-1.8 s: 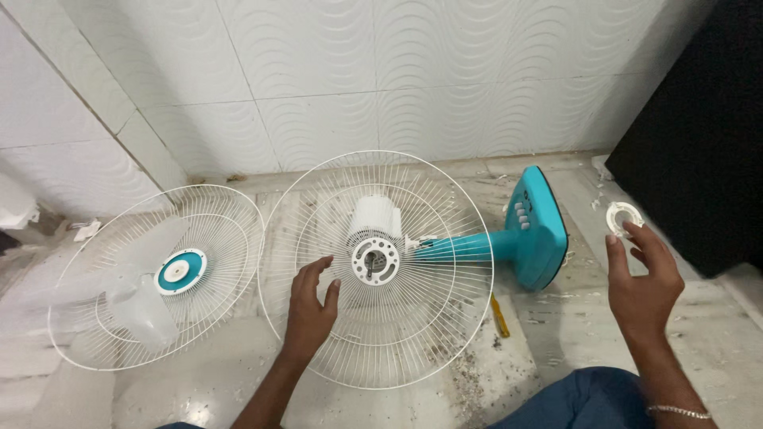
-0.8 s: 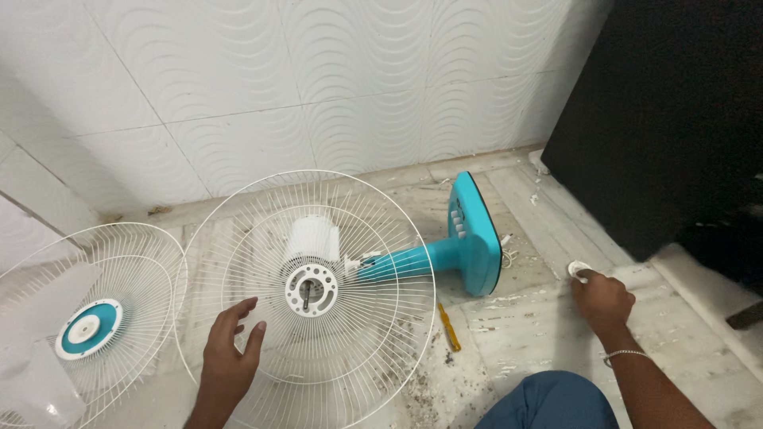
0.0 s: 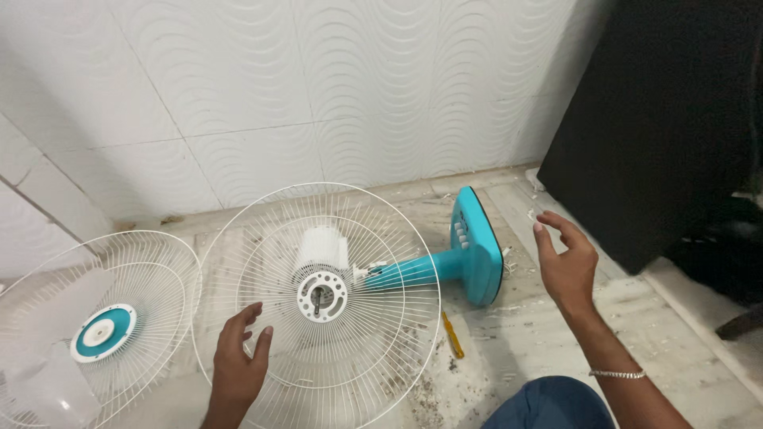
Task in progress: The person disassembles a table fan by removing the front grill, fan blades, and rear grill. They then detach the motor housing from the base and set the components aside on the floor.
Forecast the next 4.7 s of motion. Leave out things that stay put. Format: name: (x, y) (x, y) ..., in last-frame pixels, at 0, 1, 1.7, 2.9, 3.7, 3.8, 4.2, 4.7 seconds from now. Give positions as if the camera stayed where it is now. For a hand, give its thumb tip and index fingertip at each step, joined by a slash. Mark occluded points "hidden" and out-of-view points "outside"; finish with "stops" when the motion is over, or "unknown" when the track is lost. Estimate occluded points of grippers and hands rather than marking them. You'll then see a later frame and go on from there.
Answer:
white rear grill with open hub: (322, 297) (322, 297) (324, 300) (289, 264) stops
teal fan stand with white motor: (422, 269) (422, 269) (422, 269) (414, 263) (403, 248) (398, 249) (369, 245) (348, 253)
left hand: (270, 329)/(259, 304) (225, 334)/(183, 320) (205, 333)/(209, 319) (186, 337)/(188, 321) (187, 345)/(189, 333) stops
right hand: (537, 229)/(540, 217) (423, 306)/(435, 276) (469, 281)/(489, 257) (454, 266)/(478, 257) (438, 250)/(465, 247) (436, 249)/(459, 244) (409, 251)/(428, 246) (389, 258)/(402, 245)

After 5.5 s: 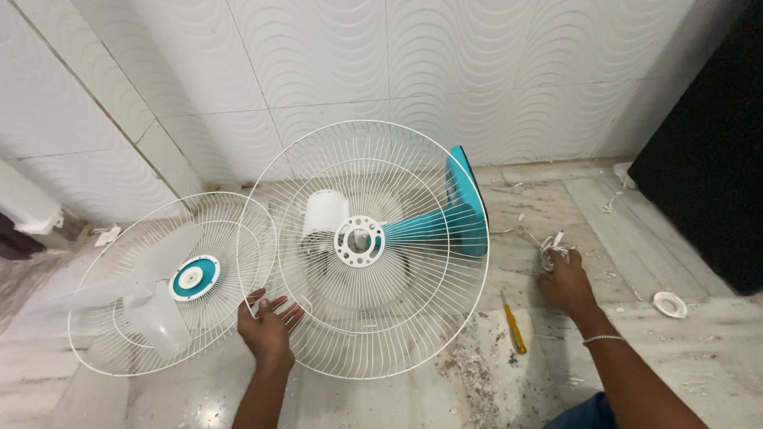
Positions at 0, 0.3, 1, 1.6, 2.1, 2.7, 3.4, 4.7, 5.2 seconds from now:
white plastic lock ring: (670, 305) (670, 305) (670, 305) (670, 305) (670, 305) (670, 305) (670, 305) (674, 306) (745, 291)
white rear grill with open hub: (360, 242) (360, 242) (364, 244) (399, 234) (511, 186) (646, 187) (616, 228) (625, 234) (625, 234)
bundled white power cord: (552, 249) (503, 260) (463, 271) stops
left hand: (264, 301)/(264, 292) (263, 300)/(264, 292) (266, 300)/(268, 290) (287, 281)/(288, 269) (332, 246)/(335, 228) (383, 247)/(381, 232) (400, 263)/(395, 245) (397, 272)/(395, 259) (406, 275)/(405, 264)
right hand: (540, 274)/(552, 247) (508, 280)/(504, 267) (467, 292)/(461, 273) (507, 278)/(512, 250) (594, 270)/(595, 244) (658, 287)/(679, 277) (627, 280)/(639, 293) (668, 318)/(677, 305) (726, 299)/(737, 295)

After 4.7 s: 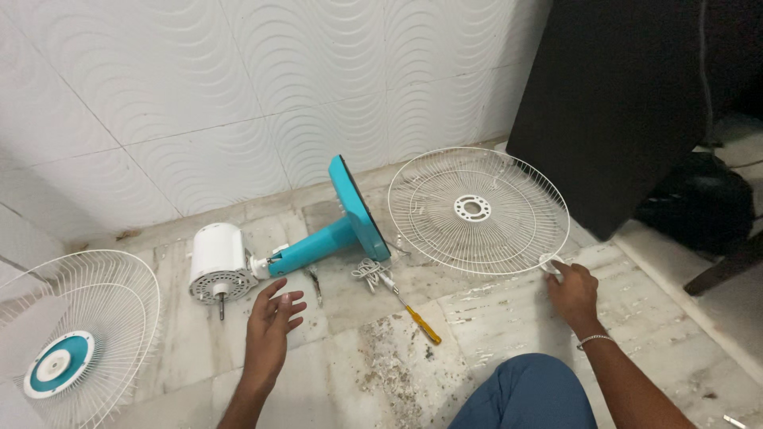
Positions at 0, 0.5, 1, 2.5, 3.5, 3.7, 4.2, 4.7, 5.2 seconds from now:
white plastic lock ring: (552, 263) (595, 240) (508, 246) (533, 261) (532, 268) (529, 271) (522, 277) stops
left hand: (285, 297)/(285, 282) (298, 297)/(299, 284) (292, 309)/(294, 296) (235, 336)/(237, 318) (213, 337)/(217, 319) (207, 340)/(211, 320) (193, 342)/(195, 324) (189, 338)/(193, 322) (188, 345)/(190, 328)
right hand: (549, 276)/(555, 262) (583, 250)/(591, 244) (508, 256)/(509, 249) (522, 274)/(530, 264) (512, 273)/(527, 263) (489, 265)/(497, 248) (371, 345)/(363, 334) (355, 340)/(348, 326) (381, 314)/(379, 299)

